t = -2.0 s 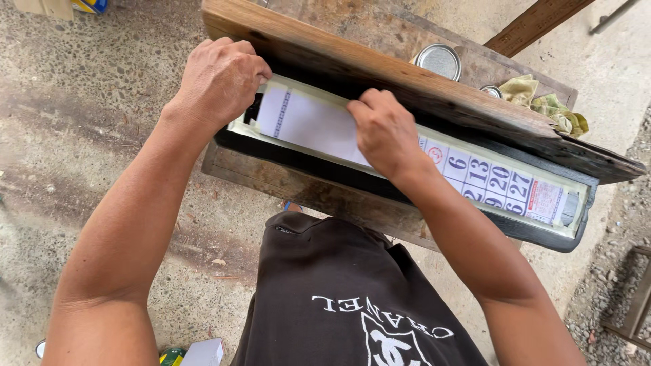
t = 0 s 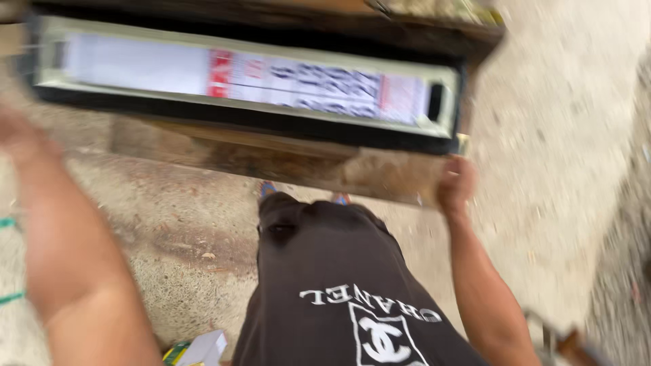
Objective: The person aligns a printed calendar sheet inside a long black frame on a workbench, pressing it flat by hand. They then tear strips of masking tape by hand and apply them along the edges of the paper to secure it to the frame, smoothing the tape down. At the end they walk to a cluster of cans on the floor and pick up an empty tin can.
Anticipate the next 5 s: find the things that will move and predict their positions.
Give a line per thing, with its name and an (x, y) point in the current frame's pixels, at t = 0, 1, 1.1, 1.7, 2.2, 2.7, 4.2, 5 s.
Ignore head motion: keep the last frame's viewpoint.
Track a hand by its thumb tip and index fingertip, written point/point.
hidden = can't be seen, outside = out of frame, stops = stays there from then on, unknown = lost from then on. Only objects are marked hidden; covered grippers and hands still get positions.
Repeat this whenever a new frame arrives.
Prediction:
roll of masking tape: (461, 145) (445, 52) (243, 102) (141, 96) (87, 61) outside hidden hidden
left hand: (7, 63)/outside outside (20, 77)/(32, 72) (143, 122)/(112, 87) (86, 72)/(78, 40) (3, 12)/(19, 13) (72, 69)/(72, 72) (80, 75)/(80, 77)
right hand: (452, 138)/(451, 136) (466, 105)/(473, 73) (270, 143)/(256, 141) (194, 131)/(187, 105) (133, 104)/(106, 67) (41, 35)/(18, 0) (150, 69)/(141, 72) (145, 81)/(126, 72)

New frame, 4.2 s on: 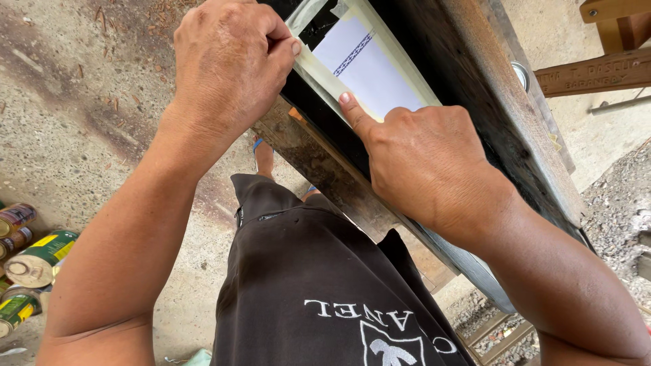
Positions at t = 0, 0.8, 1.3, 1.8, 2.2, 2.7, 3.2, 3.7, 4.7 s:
roll of masking tape: hidden hidden hidden hidden hidden hidden (406, 171) (412, 179) (425, 194)
left hand: (289, 44)/(282, 42) (285, 48)/(282, 49) (281, 32)/(289, 13) (291, 73)/(291, 57) (310, 74)/(322, 72) (313, 96)/(317, 96) (325, 97)/(328, 99) (323, 100)/(326, 98) (368, 139)/(361, 138)
right hand: (393, 143)/(355, 102) (376, 146)/(344, 94) (376, 136)/(340, 92) (374, 133)/(340, 98) (374, 138)/(339, 101) (394, 165)/(370, 127) (404, 196)/(375, 159) (404, 205)/(372, 159) (415, 217)/(401, 182)

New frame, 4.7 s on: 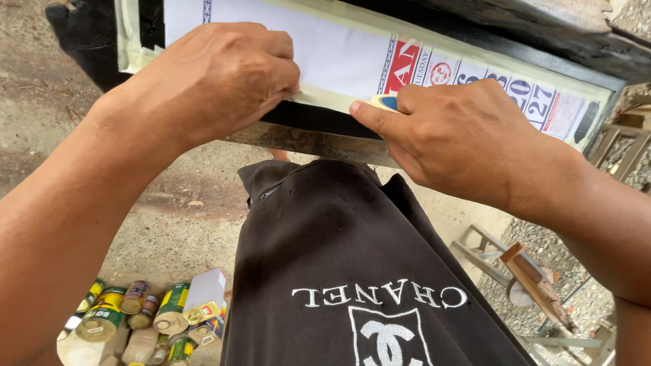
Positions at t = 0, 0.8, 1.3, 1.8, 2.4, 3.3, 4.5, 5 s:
roll of masking tape: (389, 105) hidden hidden hidden (426, 108) (435, 114) hidden hidden
left hand: (286, 86)/(279, 89) (278, 94)/(276, 94) (332, 88)/(320, 93) (209, 51)/(215, 45) (330, 83)/(322, 89) (323, 93)/(332, 90) (222, 53)/(227, 59) (213, 61)/(220, 51)
right hand: (390, 137)/(357, 108) (392, 137)/(351, 107) (390, 138)/(343, 96) (404, 112)/(351, 96) (443, 117)/(412, 79) (466, 134)/(404, 102) (459, 109)/(409, 91) (460, 113)/(410, 94)

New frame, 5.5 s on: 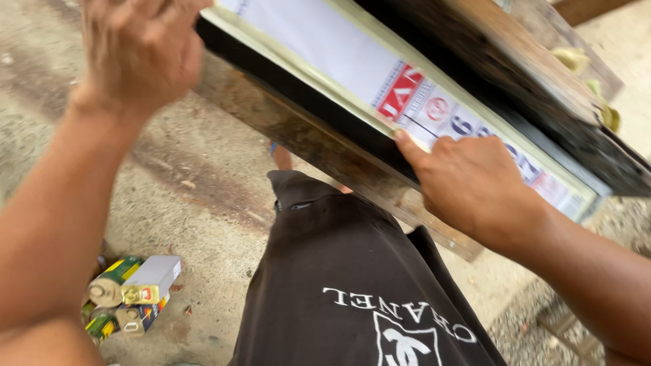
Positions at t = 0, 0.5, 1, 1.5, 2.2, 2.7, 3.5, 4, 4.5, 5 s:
roll of masking tape: hidden hidden (482, 184) hidden hidden hidden hidden hidden hidden (488, 197)
right hand: (448, 169)/(405, 135) (447, 174)/(420, 144) (479, 199)/(450, 171) (495, 208)/(448, 169) (483, 209)/(443, 166) (493, 209)/(444, 165) (508, 234)/(472, 195) (503, 222)/(470, 185) (491, 213)/(469, 186) (513, 223)/(473, 187)

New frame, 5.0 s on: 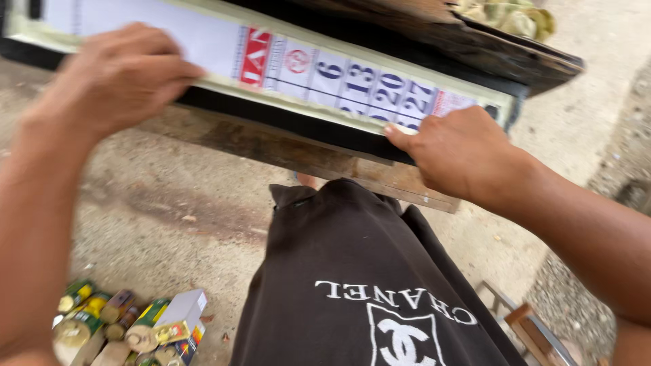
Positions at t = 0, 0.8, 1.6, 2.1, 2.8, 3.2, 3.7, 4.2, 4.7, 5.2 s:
roll of masking tape: (406, 130) hidden hidden hidden hidden hidden (535, 165) (529, 174) (529, 184) (507, 181)
left hand: (208, 81)/(211, 78) (369, 125)/(365, 126) (423, 133)/(417, 136) (422, 142)/(415, 138) (425, 144)/(417, 142) (450, 149)/(449, 148) (437, 156)/(440, 158) (479, 163)/(478, 158) (468, 156)/(466, 156) (469, 156)/(463, 154)
right hand: (434, 148)/(391, 126) (461, 155)/(437, 135) (475, 165)/(429, 139) (495, 159)/(460, 141) (489, 168)/(461, 156) (490, 163)/(501, 159) (490, 162)/(504, 187) (486, 168)/(492, 186) (492, 186)/(496, 198) (475, 171)/(486, 166)

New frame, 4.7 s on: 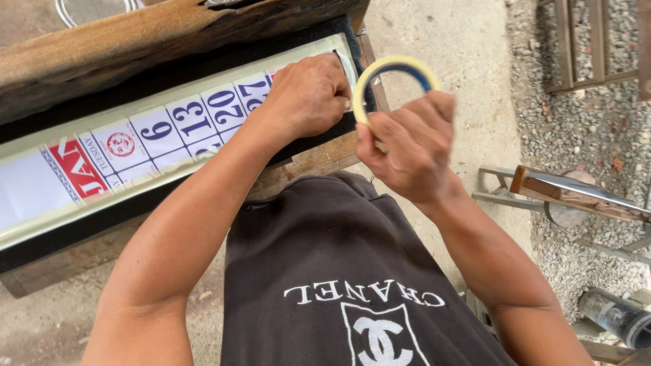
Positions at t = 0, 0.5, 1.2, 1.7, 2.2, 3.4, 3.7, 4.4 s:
roll of masking tape: (396, 96) (380, 104) (380, 104) hidden hidden hidden hidden hidden
left hand: (344, 101)/(344, 101) (342, 102)/(339, 102) (316, 64)/(312, 52) (309, 125)/(309, 120) (309, 113)/(301, 116) (176, 163)/(181, 154) (31, 217)/(40, 211) outside
right hand: (367, 119)/(379, 125) (363, 108)/(368, 97) (349, 105)/(359, 112) (353, 100)/(361, 97) (335, 109)/(331, 101) (283, 126)/(271, 122) (176, 165)/(164, 161) outside

